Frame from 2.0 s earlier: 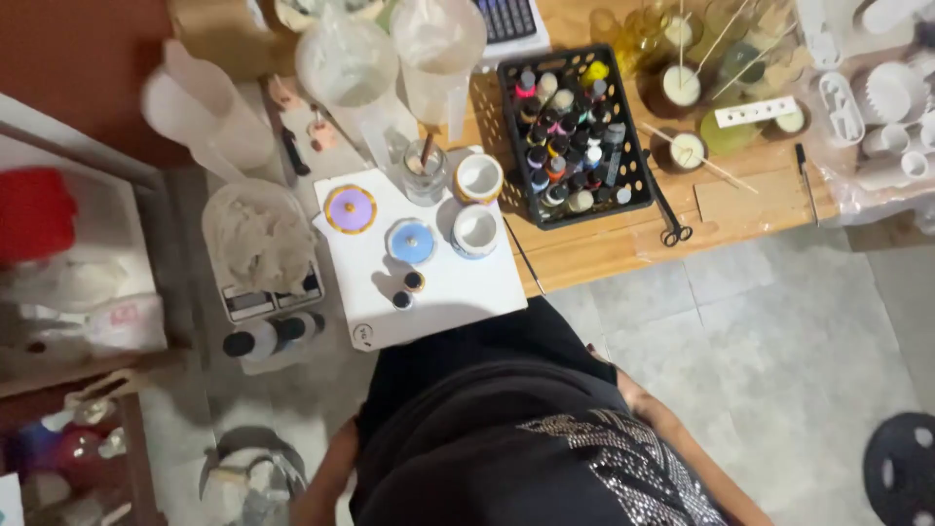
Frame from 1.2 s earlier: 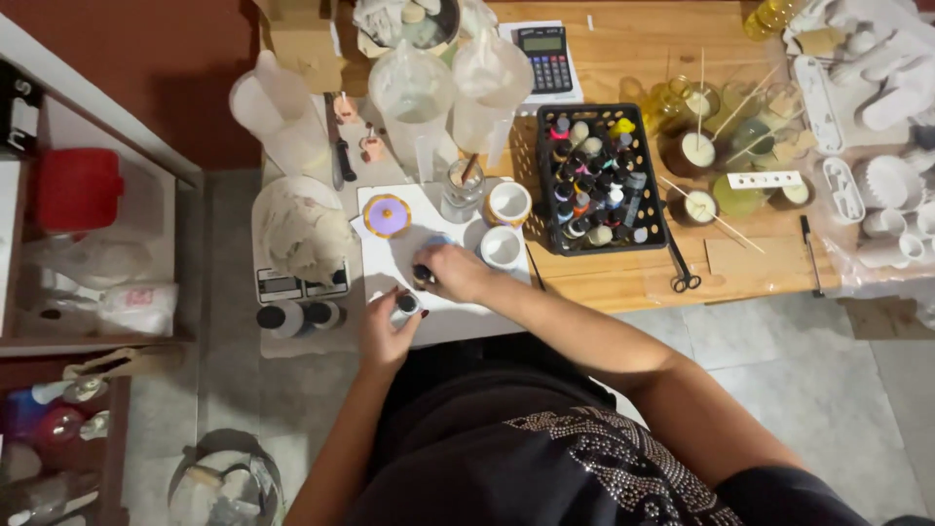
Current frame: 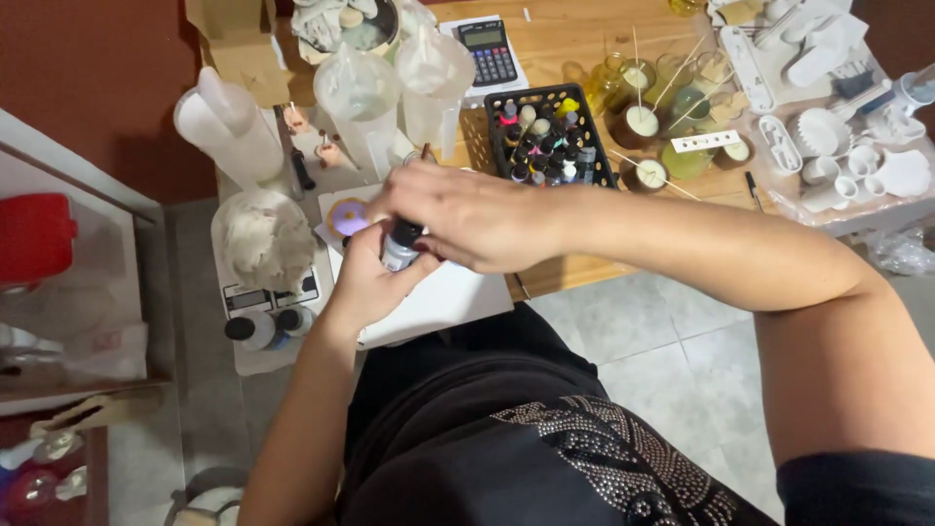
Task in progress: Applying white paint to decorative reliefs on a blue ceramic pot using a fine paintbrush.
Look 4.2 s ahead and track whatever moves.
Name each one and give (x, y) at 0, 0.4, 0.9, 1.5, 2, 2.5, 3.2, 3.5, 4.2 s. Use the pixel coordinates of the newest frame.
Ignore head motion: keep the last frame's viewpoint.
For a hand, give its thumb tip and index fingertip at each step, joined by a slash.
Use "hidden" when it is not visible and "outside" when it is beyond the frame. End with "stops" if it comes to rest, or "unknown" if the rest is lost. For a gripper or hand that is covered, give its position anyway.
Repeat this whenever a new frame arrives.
small bottle of white paint: (399, 253) (413, 259) (437, 281) (448, 286) (451, 286) (439, 292) (426, 286) stops
small black bottle cap: (406, 231) (461, 256) (494, 271) (479, 277) stops
left hand: (440, 259)/(428, 232) (448, 264)/(437, 248) (453, 296)/(448, 272) (461, 297)/(453, 270) (458, 298)/(449, 273) (441, 301)/(436, 276) (432, 301)/(418, 267) (476, 336)/(477, 298) (475, 308)/(483, 292)
right hand: (404, 258)/(395, 213) (417, 261)/(417, 220) (496, 284)/(488, 261) (498, 280)/(501, 261) (510, 268)/(522, 268) (477, 293)/(477, 273) (497, 288)/(500, 265) (528, 282)/(513, 286) (776, 410)/(813, 409)

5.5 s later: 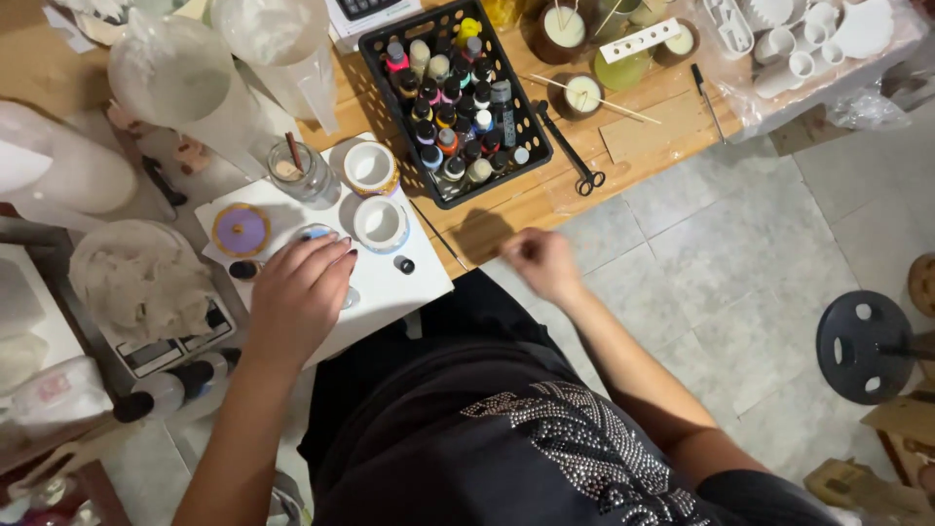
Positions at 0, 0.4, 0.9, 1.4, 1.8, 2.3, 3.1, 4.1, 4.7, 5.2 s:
blue ceramic pot with white horse reliefs: (380, 225) (387, 222) (387, 222) (381, 250) (425, 355) (349, 365) (325, 369) (325, 363) (376, 388) (367, 423)
fine black-handled paintbrush: (440, 237) (440, 237) (460, 241) (535, 285) (497, 339) (458, 293) (417, 261) (461, 235) outside outside
left hand: (356, 274)/(359, 256) (397, 250)/(393, 231) (379, 240)/(394, 224) (378, 266)/(377, 260) (372, 359)/(384, 335) (366, 386)/(312, 337) (337, 382)/(285, 356) (344, 376)/(279, 348) (395, 400)/(337, 377) (392, 442)/(339, 429)
right hand: (518, 238)/(518, 256) (449, 255)/(465, 246) (471, 276)/(493, 266) (506, 305)/(507, 296) (462, 389)/(431, 288) (452, 291)/(431, 237) (411, 263)/(411, 260) (465, 237)/(464, 226) (534, 452)/(559, 431) (485, 458)/(527, 442)

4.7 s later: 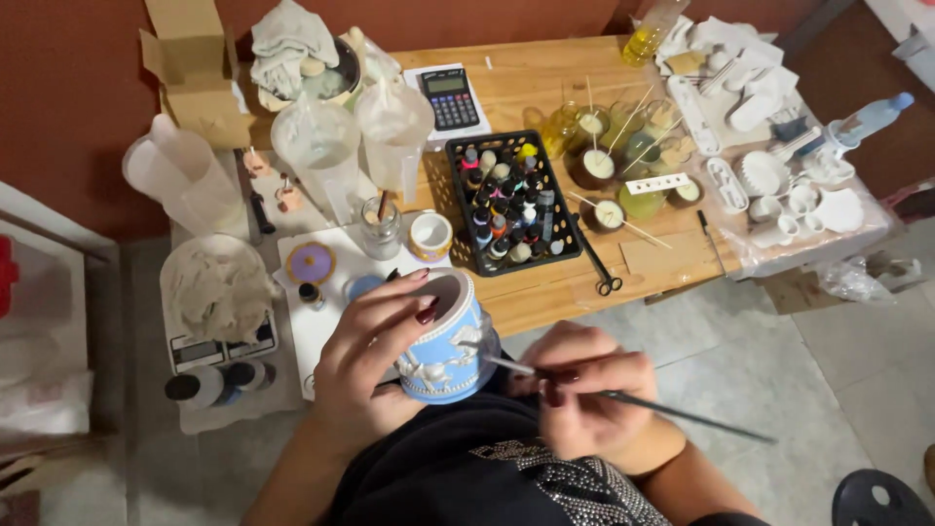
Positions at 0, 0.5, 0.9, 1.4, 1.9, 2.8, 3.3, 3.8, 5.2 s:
fine black-handled paintbrush: (625, 399) (605, 408) (605, 409) (613, 405) (601, 412) (598, 414) (598, 414) (589, 415) (601, 366)
left hand: (448, 361)/(427, 312) (452, 374)/(435, 331) (448, 369)/(434, 330) (445, 373)/(428, 327) (434, 383)/(421, 320) (435, 381)/(422, 321) stops
right hand: (559, 382)/(578, 366) (521, 391)/(554, 375) (526, 390)/(561, 377) (531, 391)/(568, 375) (515, 388)/(549, 377) (511, 386)/(548, 379) (515, 384)/(551, 377) (506, 383)/(542, 376) (554, 366)/(573, 351)

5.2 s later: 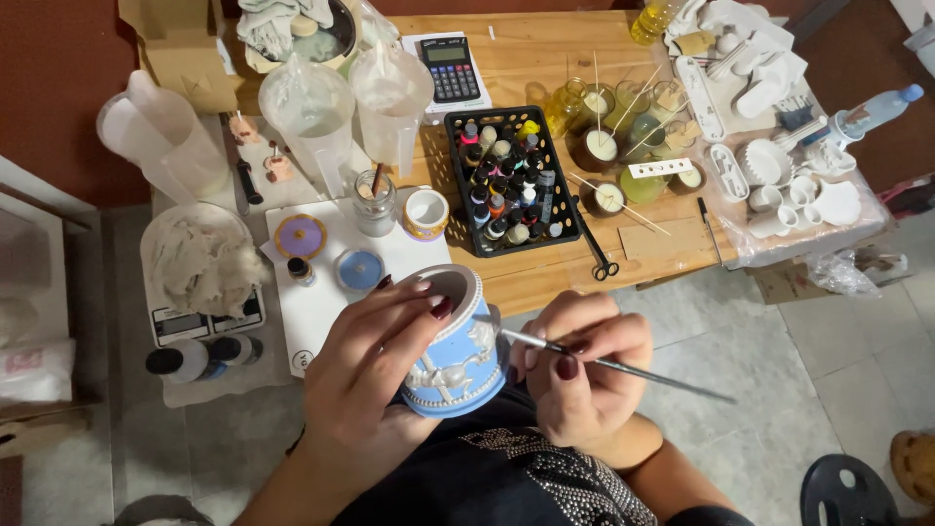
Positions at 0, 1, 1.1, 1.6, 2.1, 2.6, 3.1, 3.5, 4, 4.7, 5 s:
fine black-handled paintbrush: (617, 365) (576, 332) (576, 333) (577, 331) (577, 331) (577, 331) (585, 341) stops
left hand: (443, 369)/(436, 310) (452, 359)/(430, 300) (452, 359)/(430, 300) (453, 361)/(432, 302) (452, 359)/(430, 303) (449, 361)/(431, 303) stops
right hand: (567, 363)/(587, 348) (535, 331)/(548, 322) (537, 330)/(550, 321) (535, 329)/(548, 323) (535, 331)/(548, 324) (535, 328)/(547, 322) (537, 335)/(551, 326) (535, 336)/(551, 327) (538, 336)/(556, 327) (533, 335)/(549, 326) (532, 337)/(548, 328)

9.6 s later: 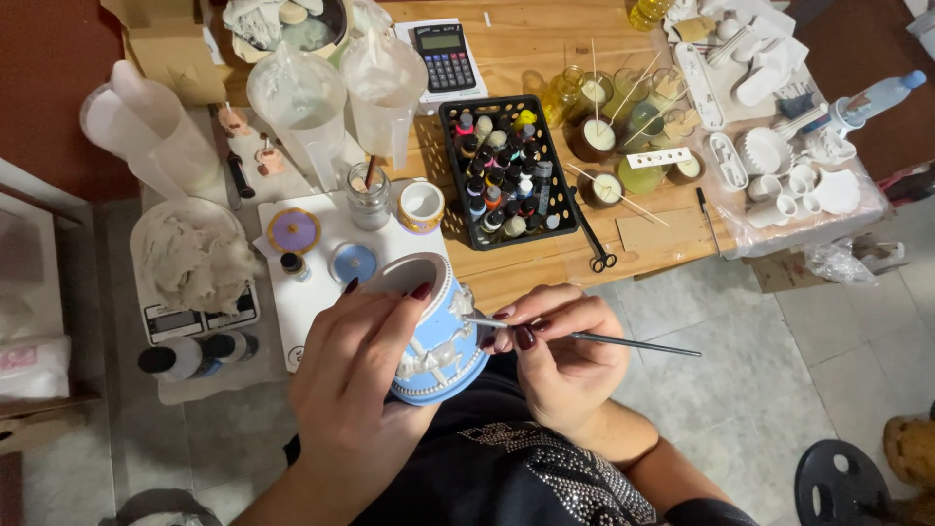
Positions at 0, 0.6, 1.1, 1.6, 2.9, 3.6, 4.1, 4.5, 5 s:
blue ceramic pot with white horse reliefs: (435, 330) (436, 333) (432, 340) (397, 298) (357, 346) (375, 345) (436, 332) (461, 346) (468, 347)
fine black-handled paintbrush: (583, 336) (594, 328) (543, 296) (489, 282) (461, 284) (484, 277) (650, 396) (647, 429) (646, 433)
left hand: (434, 346)/(419, 292) (434, 349)/(410, 294) (442, 383)/(409, 294) (322, 278)/(377, 239) (301, 328)/(347, 304) (321, 320)/(364, 300) (384, 273)/(435, 266) (439, 299)/(472, 276) (453, 302)/(474, 276)
right hand: (528, 332)/(546, 329) (547, 319)/(563, 316) (512, 384)/(531, 268) (425, 367)/(488, 252) (442, 295)/(445, 290) (470, 286)/(469, 285) (608, 371)/(612, 358) (568, 394)/(572, 381) (564, 390)/(571, 381)

